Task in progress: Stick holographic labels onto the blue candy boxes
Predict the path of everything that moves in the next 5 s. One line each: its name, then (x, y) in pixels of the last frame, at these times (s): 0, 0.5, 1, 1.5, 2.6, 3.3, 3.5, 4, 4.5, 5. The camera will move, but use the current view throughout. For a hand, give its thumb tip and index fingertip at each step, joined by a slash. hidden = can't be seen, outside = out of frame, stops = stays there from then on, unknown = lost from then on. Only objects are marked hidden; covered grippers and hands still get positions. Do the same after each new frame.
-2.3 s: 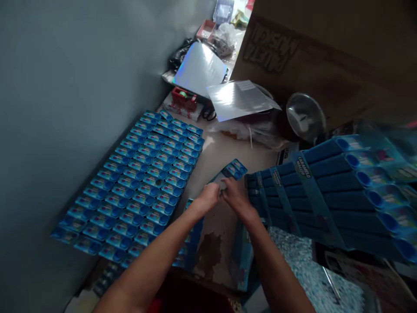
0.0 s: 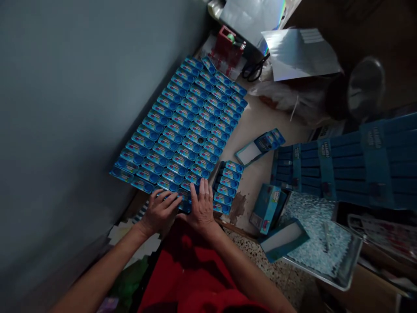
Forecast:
bunch of blue candy boxes: (187, 200) (190, 195) (188, 198) (186, 189) (257, 148) (261, 145) (260, 146) (260, 146) (260, 146) (264, 146)
blue candy box: hidden hidden hidden hidden hidden hidden hidden (192, 180) (251, 161) (257, 156)
left hand: (176, 206)/(183, 200) (179, 202)/(184, 200) (177, 204)/(183, 202) (172, 206)/(181, 201) (244, 149)/(246, 145) (238, 166)/(243, 160) (195, 187)/(202, 180) (182, 190)/(191, 186) (209, 196)/(223, 192) (253, 160)/(252, 152)
right hand: (179, 210)/(191, 185) (186, 205)/(202, 186) (180, 210)/(190, 192) (180, 202)/(181, 183) (253, 158)/(275, 143) (249, 151)/(267, 135) (217, 177)/(218, 171) (193, 188)/(194, 182) (256, 173)/(257, 166) (256, 164)/(255, 157)

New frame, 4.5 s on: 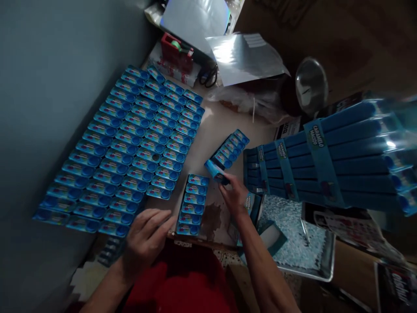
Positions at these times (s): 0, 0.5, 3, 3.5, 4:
teal display tray: (222, 163) (224, 161) (232, 150) stops
display tray filled with blue candy boxes: (192, 205) (192, 205) (190, 209) (221, 174) (254, 139)
bunch of blue candy boxes: (238, 141) (237, 140) (241, 131) (241, 131) hidden
bunch of blue candy boxes: (227, 152) (230, 152) (242, 145) (242, 145) hidden
blue candy box: (216, 171) (222, 164) (244, 157) (244, 157) hidden
left hand: (163, 226)/(175, 220) (216, 171)/(215, 162) unknown
right hand: (222, 184)/(222, 176) (223, 173)/(221, 165) (187, 174)/(193, 173) (251, 183)/(240, 179) (294, 210)/(284, 206)

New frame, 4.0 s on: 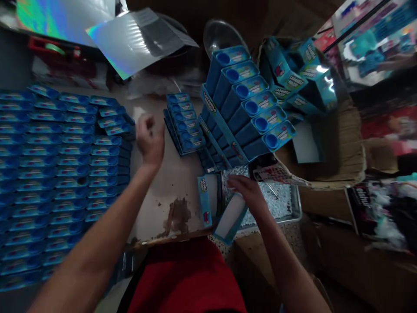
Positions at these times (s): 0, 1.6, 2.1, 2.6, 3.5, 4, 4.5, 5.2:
teal display tray: (231, 217) (143, 227) (145, 228) (148, 229) (139, 226) (141, 228) (128, 229) (138, 212)
bunch of blue candy boxes: hidden (101, 205) (100, 208) (129, 217) (138, 206) stops
bunch of blue candy boxes: (100, 174) (100, 174) (100, 174) (100, 174) (103, 173) (72, 196) (141, 235) (144, 222)
left hand: (174, 143)/(163, 137) (114, 246)/(113, 238) unknown
right hand: (229, 178)/(226, 177) (109, 215)/(96, 199) (111, 213)/(85, 200) (141, 228)/(132, 202) (109, 191)/(96, 169) (99, 202)/(63, 175) (146, 253)/(126, 250) (138, 241)/(124, 226)

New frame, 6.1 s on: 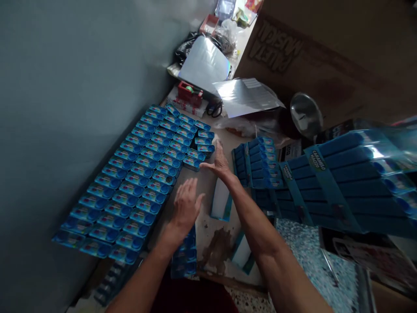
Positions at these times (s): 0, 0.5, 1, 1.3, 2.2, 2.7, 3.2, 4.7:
teal display tray: (222, 200) (222, 200) (217, 204) (215, 200) (214, 196) (215, 206) (215, 207) (223, 197)
bunch of blue candy boxes: (195, 158) (196, 152) (222, 179) (221, 183) (223, 181) (223, 181) (223, 181) (235, 181)
bunch of blue candy boxes: (205, 141) (205, 141) (205, 141) (205, 141) (204, 138) (216, 213) (218, 207) (222, 206)
left hand: (200, 195)/(197, 181) (191, 204)/(193, 192) (213, 212)/(218, 210) (210, 215)/(214, 213) (208, 220)/(212, 219) (199, 234)/(204, 232) (211, 234)/(209, 209) unknown
right hand: (198, 166)/(215, 143) (186, 162)/(194, 141) (221, 189)/(234, 165) (222, 194)/(228, 171) (201, 140)/(206, 117) (215, 228)/(213, 207) (214, 218)/(208, 209) (245, 174)/(248, 169)

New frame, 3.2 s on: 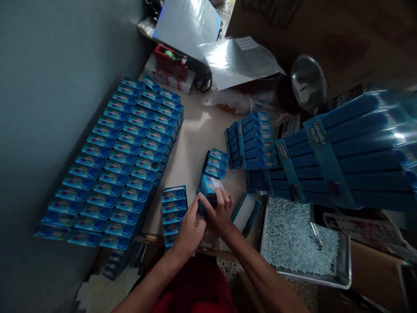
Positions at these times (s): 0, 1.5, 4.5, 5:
teal display tray: (207, 191) (210, 182) (256, 140) (256, 140)
teal display tray: (245, 215) (245, 215) (257, 223) (196, 172)
bunch of blue candy boxes: (216, 163) (226, 164) hidden hidden
right hand: (206, 203)/(199, 195) (234, 155)/(240, 150) (390, 258)/(367, 236) unknown

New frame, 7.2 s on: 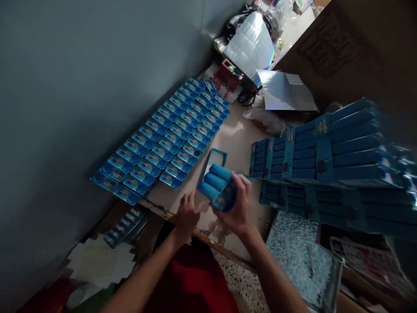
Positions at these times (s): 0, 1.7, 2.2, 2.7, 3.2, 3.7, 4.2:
teal display tray: (214, 165) (214, 165) (214, 165) (214, 165) (216, 184) (212, 179) (208, 185)
bunch of blue candy boxes: (218, 187) (220, 165) stops
bunch of blue candy boxes: (175, 172) (171, 175) (172, 174) (206, 196) (214, 191) (213, 187) (207, 189)
left hand: (204, 195)/(197, 182) (155, 186)/(165, 185) (171, 181)/(169, 176) unknown
right hand: (213, 202)/(229, 172) (168, 182)/(167, 162) (167, 184)/(171, 158) (196, 213)/(194, 197) (208, 202)/(201, 192) (203, 198)/(208, 174) (180, 161)/(192, 141)

